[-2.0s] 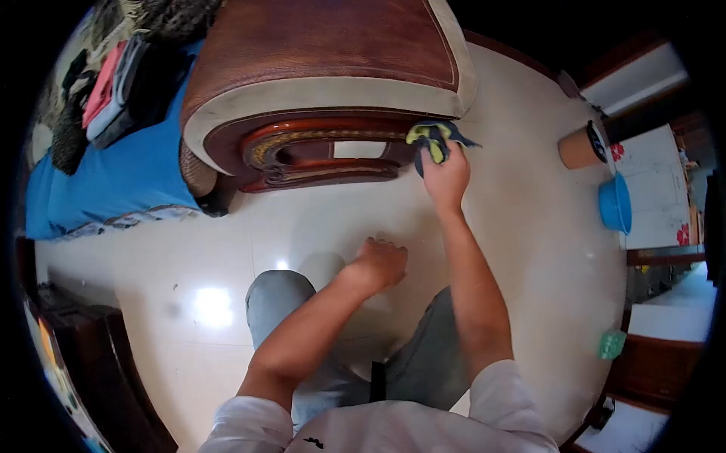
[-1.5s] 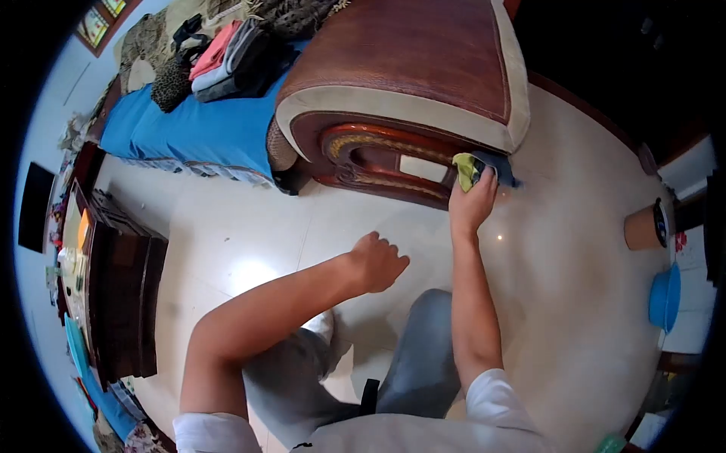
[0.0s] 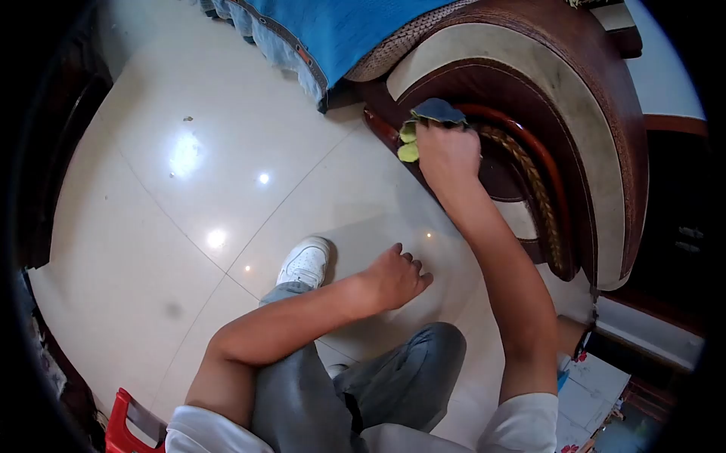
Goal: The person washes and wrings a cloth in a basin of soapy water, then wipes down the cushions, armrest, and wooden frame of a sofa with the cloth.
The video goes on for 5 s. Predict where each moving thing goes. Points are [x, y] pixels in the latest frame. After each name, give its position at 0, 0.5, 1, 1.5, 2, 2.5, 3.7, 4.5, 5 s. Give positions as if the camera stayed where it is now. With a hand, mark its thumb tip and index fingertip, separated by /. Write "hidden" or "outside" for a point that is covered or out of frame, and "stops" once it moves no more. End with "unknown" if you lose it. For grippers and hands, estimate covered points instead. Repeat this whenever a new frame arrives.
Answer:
gray and yellow cloth: [429, 122] [410, 137] [389, 141] [374, 143] [473, 192] [458, 182] [540, 282] [547, 258] [545, 248]
left hand: [405, 290]/[416, 277] [396, 278]/[410, 257] [386, 264]/[398, 241] [368, 263]/[377, 244] [376, 285]/[388, 265] [381, 301]/[392, 279] [400, 309]/[413, 292] [414, 312]/[424, 296] [411, 316]/[419, 305]
right hand: [431, 140]/[427, 135] [410, 154]/[412, 149] [396, 163]/[397, 152] [368, 156]/[379, 137] [448, 197]/[478, 187] [450, 189]/[462, 178] [556, 294]/[556, 278] [558, 256]/[556, 256] [558, 247]/[558, 247]

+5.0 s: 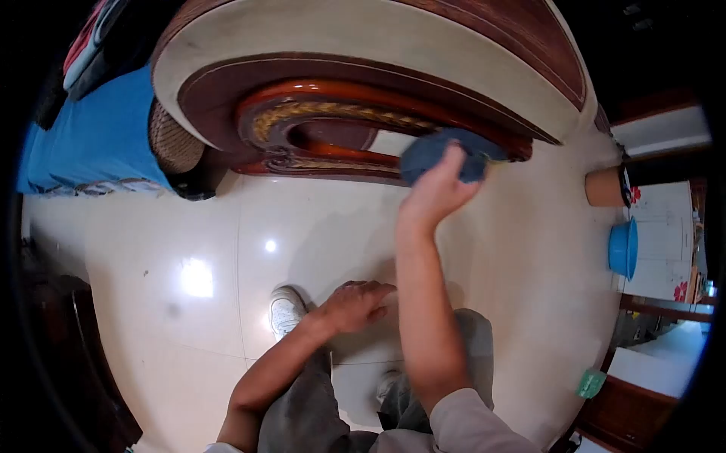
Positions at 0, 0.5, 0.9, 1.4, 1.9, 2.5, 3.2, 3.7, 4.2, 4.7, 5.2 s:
gray and yellow cloth: [447, 155] [288, 142] [268, 146] [363, 138] [309, 175] [290, 189] [334, 244] [334, 216] [347, 168] [346, 150] [312, 145]
left hand: [382, 311]/[387, 295] [364, 313]/[369, 287] [355, 311]/[359, 291] [358, 316]/[362, 297] [352, 324]/[356, 305] [345, 317]/[353, 298] [332, 267]/[320, 238] [315, 250]/[298, 232] [308, 260]/[302, 244] [322, 261]/[317, 246] [333, 263]/[330, 249]
right hand: [459, 143]/[468, 139] [273, 138]/[314, 128] [264, 130]/[282, 121] [368, 123]/[390, 118] [292, 162]/[323, 144] [282, 192]/[290, 180] [348, 246]/[342, 226] [325, 213]/[348, 197] [350, 176]/[337, 164] [350, 166]/[339, 148] [312, 164]/[300, 147]

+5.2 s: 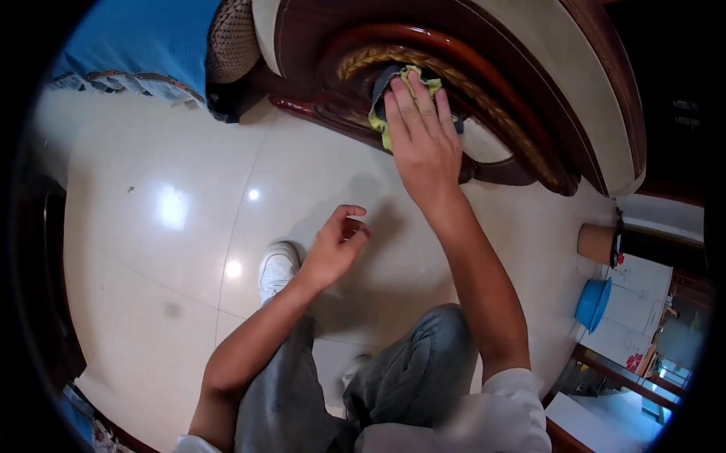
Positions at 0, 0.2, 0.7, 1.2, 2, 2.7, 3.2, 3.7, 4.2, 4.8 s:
gray and yellow cloth: [408, 102] [433, 150] [405, 107] [393, 113] [517, 189] [475, 196] [509, 178] [464, 179] [482, 157] [492, 176]
left hand: [366, 231]/[363, 215] [371, 235]/[368, 220] [379, 240]/[375, 228] [376, 247]/[375, 233] [439, 261]/[449, 240] [394, 310]/[398, 300] [425, 266]/[430, 256] [399, 263]/[401, 255] [402, 261]/[409, 243] [387, 238]/[391, 237]
right hand: [398, 121]/[395, 99] [426, 164]/[424, 146] [379, 129]/[414, 87] [378, 123]/[381, 101] [529, 197]/[537, 197] [470, 200]/[485, 194] [515, 172]/[540, 183] [483, 176]/[483, 166] [479, 149]/[508, 165] [502, 177]/[526, 177]

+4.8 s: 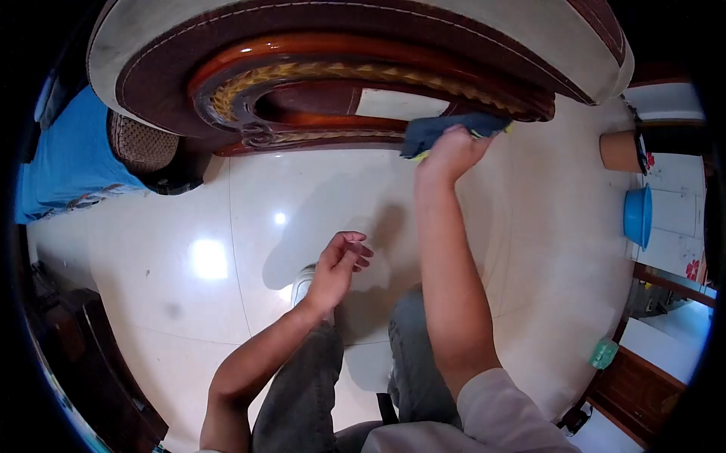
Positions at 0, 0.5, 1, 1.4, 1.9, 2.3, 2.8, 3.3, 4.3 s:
gray and yellow cloth: [449, 131] [454, 137] [464, 157] [436, 181] [360, 250] [360, 239] [382, 204] [446, 160] [277, 180]
left hand: [355, 244]/[363, 239] [350, 247]/[358, 245] [357, 219]/[365, 213] [341, 181]/[363, 163] [334, 242]/[355, 217] [347, 236]/[354, 210] [382, 227]/[356, 177] [349, 248]/[345, 221] [333, 238]/[330, 218]
right hand: [459, 129]/[493, 115] [461, 132]/[491, 121] [474, 159]/[474, 127] [459, 179]/[446, 145] [381, 232]/[347, 232] [377, 229]/[346, 205] [375, 203]/[379, 176] [458, 149]/[454, 153] [274, 183]/[294, 178]

